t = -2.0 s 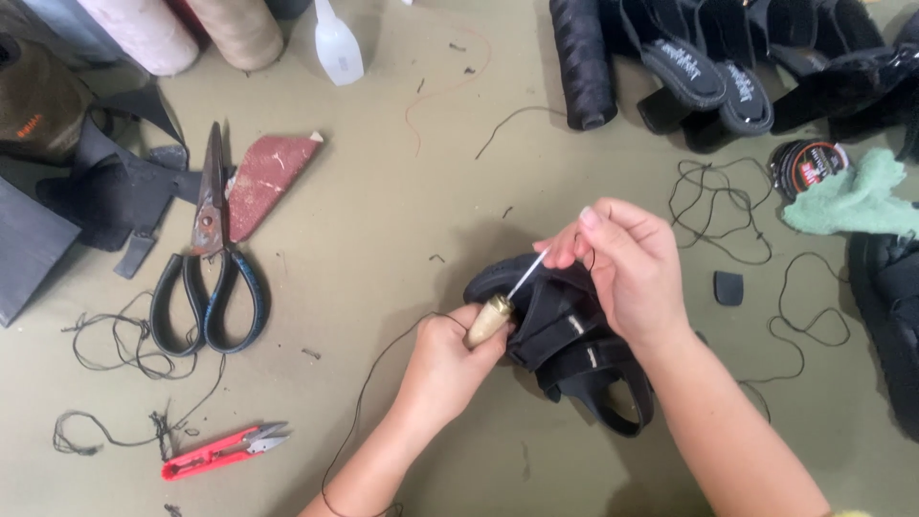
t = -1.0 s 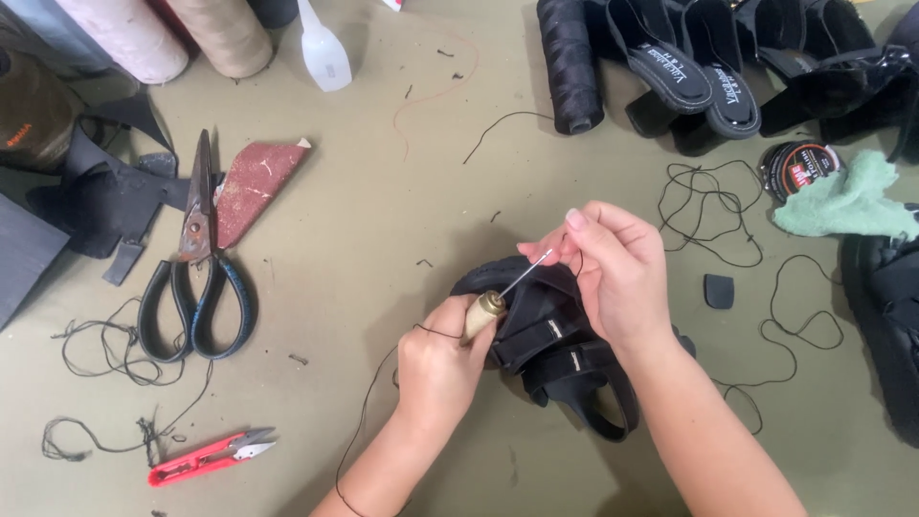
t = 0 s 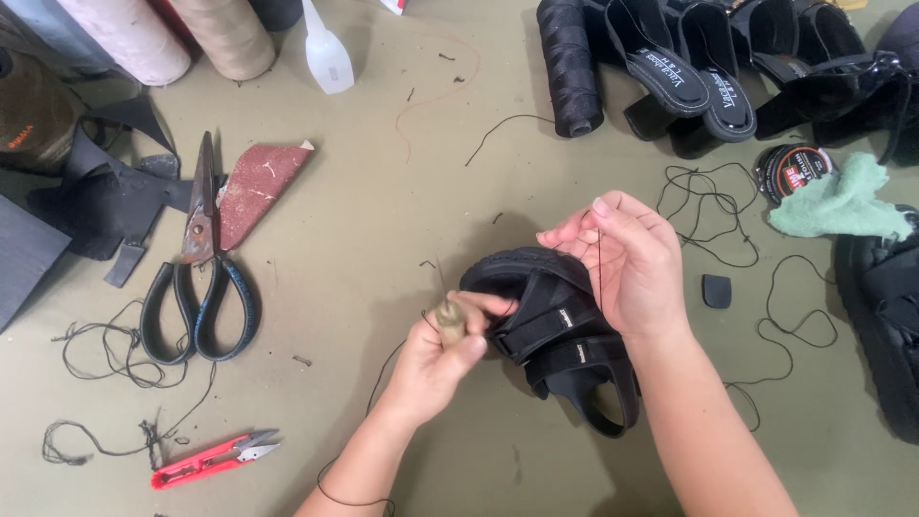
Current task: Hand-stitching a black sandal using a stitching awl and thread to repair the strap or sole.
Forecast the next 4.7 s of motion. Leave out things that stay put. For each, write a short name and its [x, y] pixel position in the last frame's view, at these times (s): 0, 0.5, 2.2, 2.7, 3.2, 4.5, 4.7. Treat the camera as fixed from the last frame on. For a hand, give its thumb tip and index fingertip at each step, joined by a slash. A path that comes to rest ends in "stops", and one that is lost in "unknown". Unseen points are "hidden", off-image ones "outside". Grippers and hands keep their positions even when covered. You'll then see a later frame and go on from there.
wooden-handled stitching awl: [449, 314] [435, 290] [256, 329] [89, 346] outside [34, 451] [254, 380]
black strap sandal: [557, 330] [566, 317] [592, 316] [592, 316] [590, 320] [617, 329] [617, 329]
long black stitching thread: [597, 258] [595, 248] [491, 316] [390, 342] [387, 307] [535, 467] [743, 332]
left hand: [485, 336]/[474, 345] [470, 311]/[461, 315] [225, 364]/[217, 363] [60, 352]/[85, 344] [12, 489]/[80, 396] [80, 477]/[126, 403] [273, 412]/[312, 371]

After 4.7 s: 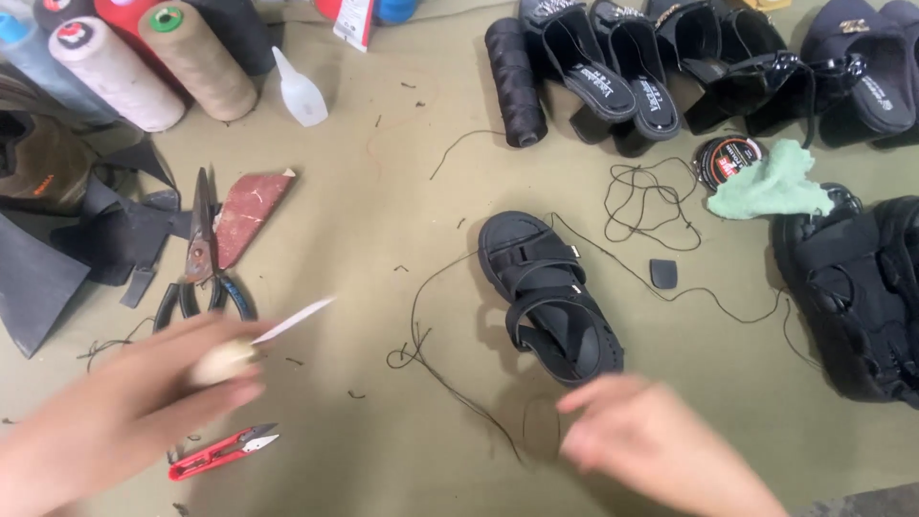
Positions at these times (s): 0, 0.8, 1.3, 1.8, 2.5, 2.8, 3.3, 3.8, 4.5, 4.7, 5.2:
wooden-handled stitching awl: [237, 356] [484, 369] [465, 404] [511, 391] [506, 396] [498, 400] [457, 352] [462, 354] [467, 363] stops
black strap sandal: [550, 299] [535, 357] [543, 369] [544, 377] [540, 387] [535, 393] [507, 381] [501, 364] [500, 343] stops
left hand: [254, 380]/[286, 349] [507, 377]/[492, 364] [469, 412]/[456, 377] [483, 417]/[485, 363] [489, 423]/[480, 371] [478, 427]/[473, 374] [452, 380]/[447, 340] [454, 377]/[444, 336] [461, 381]/[450, 345] [460, 391]/[443, 357] [464, 382]/[447, 353]
right hand: [580, 440]/[577, 458] [584, 374]/[585, 322] [561, 334]/[541, 315] [554, 345]/[537, 323] [555, 359]/[539, 328] [554, 366]/[534, 332] [530, 369]/[531, 319] [521, 412]/[530, 340] [532, 382]/[519, 350] stops

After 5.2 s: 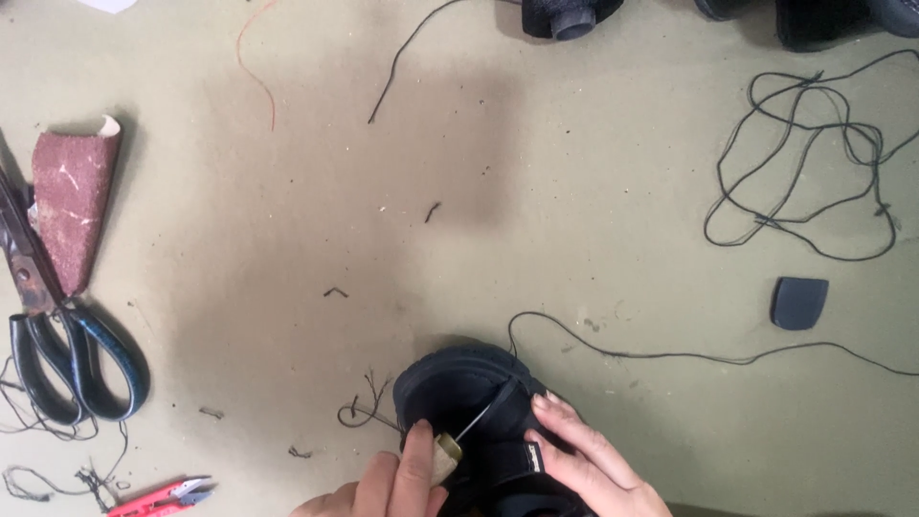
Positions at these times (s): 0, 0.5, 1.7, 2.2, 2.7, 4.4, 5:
wooden-handled stitching awl: [445, 451] [445, 450] [389, 479] [375, 488] [381, 499] hidden [400, 472]
black strap sandal: [485, 438] [480, 434] [468, 504] outside outside [449, 480] [441, 469]
left hand: [438, 477]/[417, 422] [432, 471]/[415, 420] [378, 512]/[383, 456] [333, 502]/[399, 437] outside/[407, 454] unknown
right hand: [534, 496]/[522, 435] [531, 487]/[515, 444] outside outside outside [513, 502]/[487, 482] [498, 512]/[482, 484]

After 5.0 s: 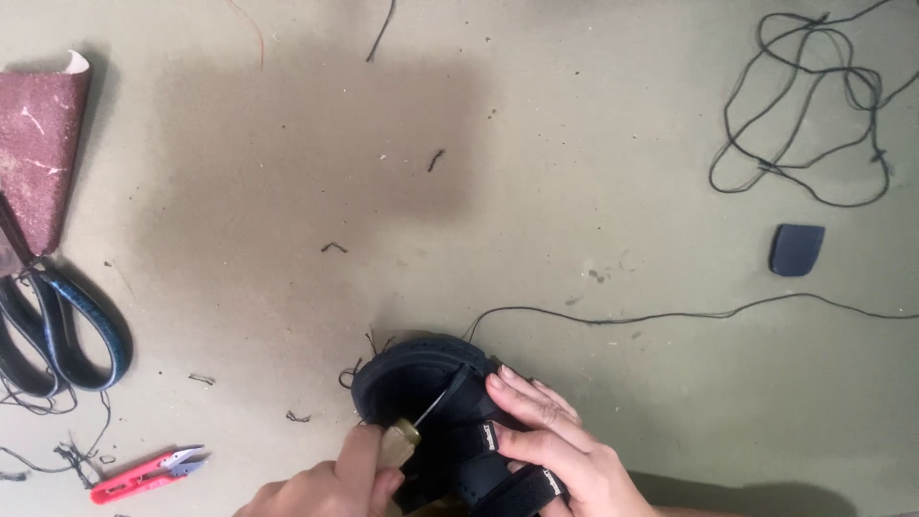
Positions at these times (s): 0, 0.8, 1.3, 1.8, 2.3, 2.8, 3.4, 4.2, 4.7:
wooden-handled stitching awl: [401, 438] hidden hidden [421, 447] [389, 432] [389, 474] [426, 446] [414, 410] [425, 383]
black strap sandal: [448, 428] [449, 406] [444, 398] [448, 402] [469, 454] outside outside [509, 484] [522, 430]
right hand: [507, 466]/[490, 440] [509, 469]/[487, 424] [509, 444]/[489, 436] [511, 455]/[495, 432] outside/[504, 395] outside/[447, 412] outside/[436, 444] [480, 443]/[453, 357] [495, 361]/[480, 313]

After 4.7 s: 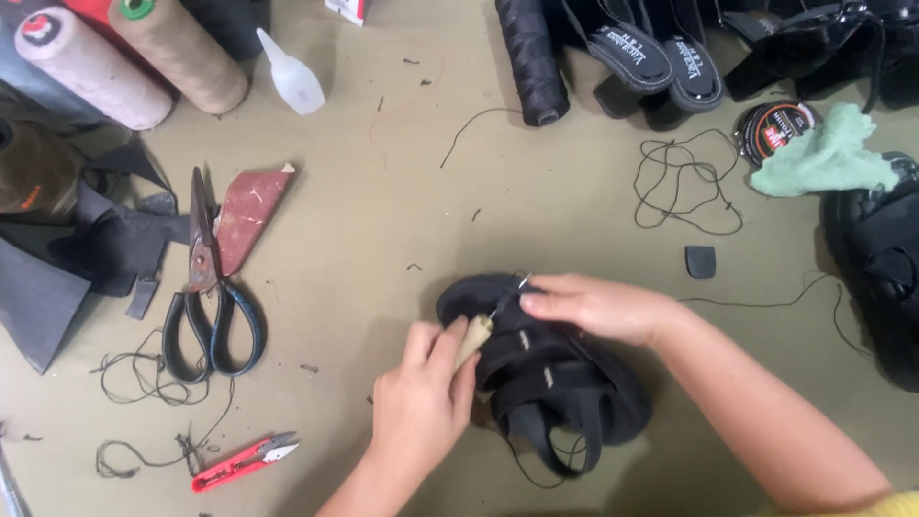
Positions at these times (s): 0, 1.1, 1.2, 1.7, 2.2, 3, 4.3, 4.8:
black strap sandal: [546, 366] [556, 351] [556, 350] stops
long black stitching thread: [704, 300] [581, 217] [543, 175] [581, 175] [537, 264] stops
right hand: [524, 297]/[509, 299] [647, 160]/[647, 201] [624, 118]/[613, 160] [648, 78]/[628, 94] [542, 260]/[526, 258] [544, 271]/[544, 267] [546, 274]/[534, 254] [550, 265]/[539, 244]

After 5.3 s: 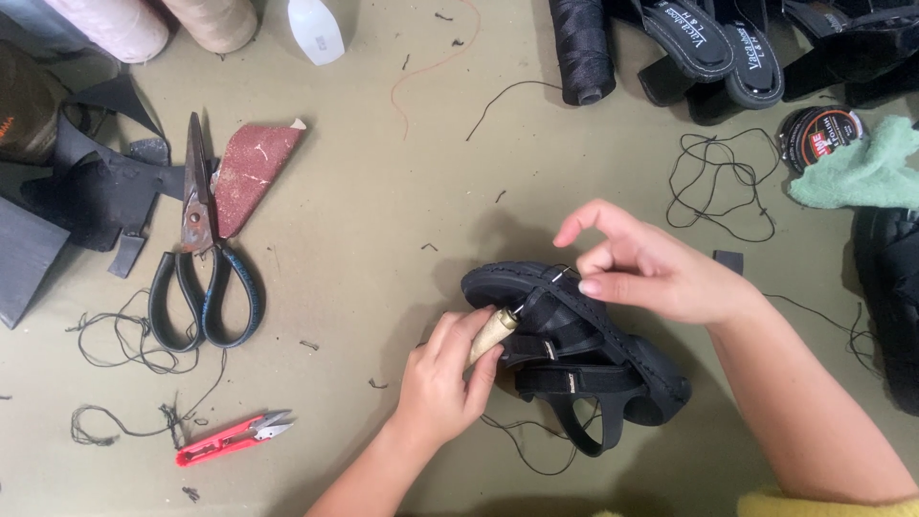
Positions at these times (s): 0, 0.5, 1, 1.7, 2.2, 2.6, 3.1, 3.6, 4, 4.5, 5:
wooden-handled stitching awl: [500, 326] [501, 321] [503, 315] [499, 315] [498, 311] [496, 314] [491, 325] [488, 330] [488, 332] [483, 345] [481, 356]
black strap sandal: [577, 346] [565, 339] [556, 334] [558, 335] [560, 322] [559, 318] [554, 324] [555, 322] [555, 325] [551, 332] [550, 333]
long black stitching thread: [572, 270] [569, 262] [569, 257] [602, 264] [712, 290] [688, 283] [668, 288] [672, 286] stops
left hand: [490, 346]/[490, 313] [496, 351]/[489, 312] [501, 346]/[497, 308] [495, 351]/[484, 317] [494, 351]/[479, 317] [496, 353]/[477, 322] [493, 361]/[470, 326] [483, 366]/[485, 346] [487, 375]/[471, 338] [479, 387]/[473, 356] [475, 396]/[477, 373]
right hand: [583, 283]/[563, 252] [598, 271]/[569, 271] [609, 308]/[560, 259] [595, 317]/[559, 266] [594, 309]/[560, 256] [595, 320]/[558, 255] [591, 322]/[553, 258] [587, 319]/[553, 257] [585, 318]/[554, 257] [585, 333]/[554, 268] [586, 340]/[554, 276]

